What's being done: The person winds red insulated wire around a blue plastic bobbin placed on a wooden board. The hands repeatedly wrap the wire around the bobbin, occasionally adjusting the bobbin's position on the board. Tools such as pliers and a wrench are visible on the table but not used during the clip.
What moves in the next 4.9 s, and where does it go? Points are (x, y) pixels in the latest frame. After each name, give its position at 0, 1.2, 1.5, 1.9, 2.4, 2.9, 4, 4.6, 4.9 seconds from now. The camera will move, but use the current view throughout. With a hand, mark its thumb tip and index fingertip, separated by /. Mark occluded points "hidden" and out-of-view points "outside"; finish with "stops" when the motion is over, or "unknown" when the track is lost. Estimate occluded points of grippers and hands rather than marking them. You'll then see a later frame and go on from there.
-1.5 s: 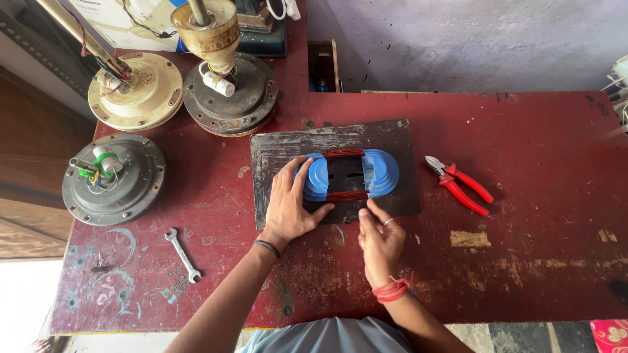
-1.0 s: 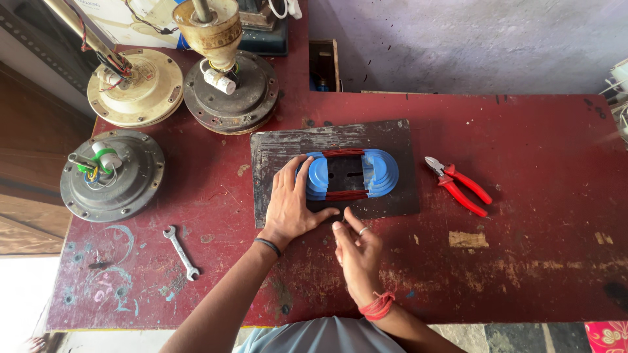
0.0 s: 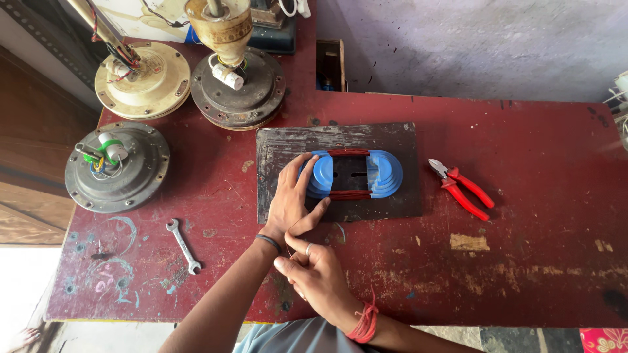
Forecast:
left hand: (328, 202)/(315, 155) (299, 182)/(298, 164) (296, 177)/(298, 166) (295, 174)/(298, 168) (299, 190)/(302, 160) (327, 148)/(317, 146) (354, 152)/(351, 153) (344, 153)/(342, 153) (346, 153)/(345, 149)
right hand: (279, 261)/(281, 232) (343, 147)/(345, 145) (336, 123)/(343, 121) (353, 139)/(366, 135) (401, 160)/(401, 160) stops

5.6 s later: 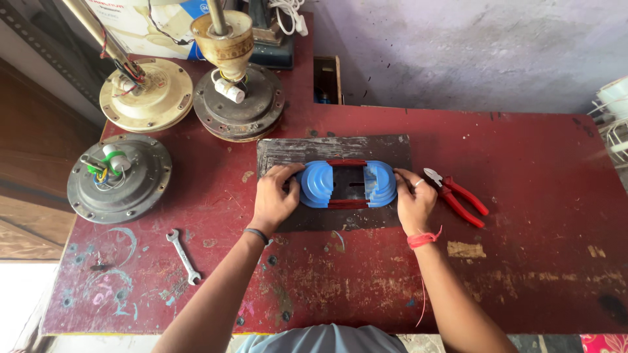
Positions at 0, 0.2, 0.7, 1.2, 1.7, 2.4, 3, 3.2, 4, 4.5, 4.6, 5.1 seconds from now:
left hand: (292, 180)/(301, 166) (294, 180)/(301, 168) (303, 199)/(308, 162) (333, 219)/(307, 160) (340, 222)/(302, 161) (313, 205)/(305, 171) (296, 189)/(296, 168) (297, 184)/(296, 169) (296, 182)/(299, 173) (302, 198)/(302, 166) (306, 201)/(305, 165) (324, 207)/(311, 162)
right hand: (399, 174)/(398, 169) (398, 183)/(398, 175) (386, 206)/(391, 195) (344, 223)/(355, 208) (298, 248)/(313, 219) (332, 237)/(322, 232) (341, 172)/(340, 166) (332, 148)/(334, 146) (356, 157)/(368, 158) (377, 160)/(381, 162) (383, 163)/(386, 167) (404, 185)/(403, 178)

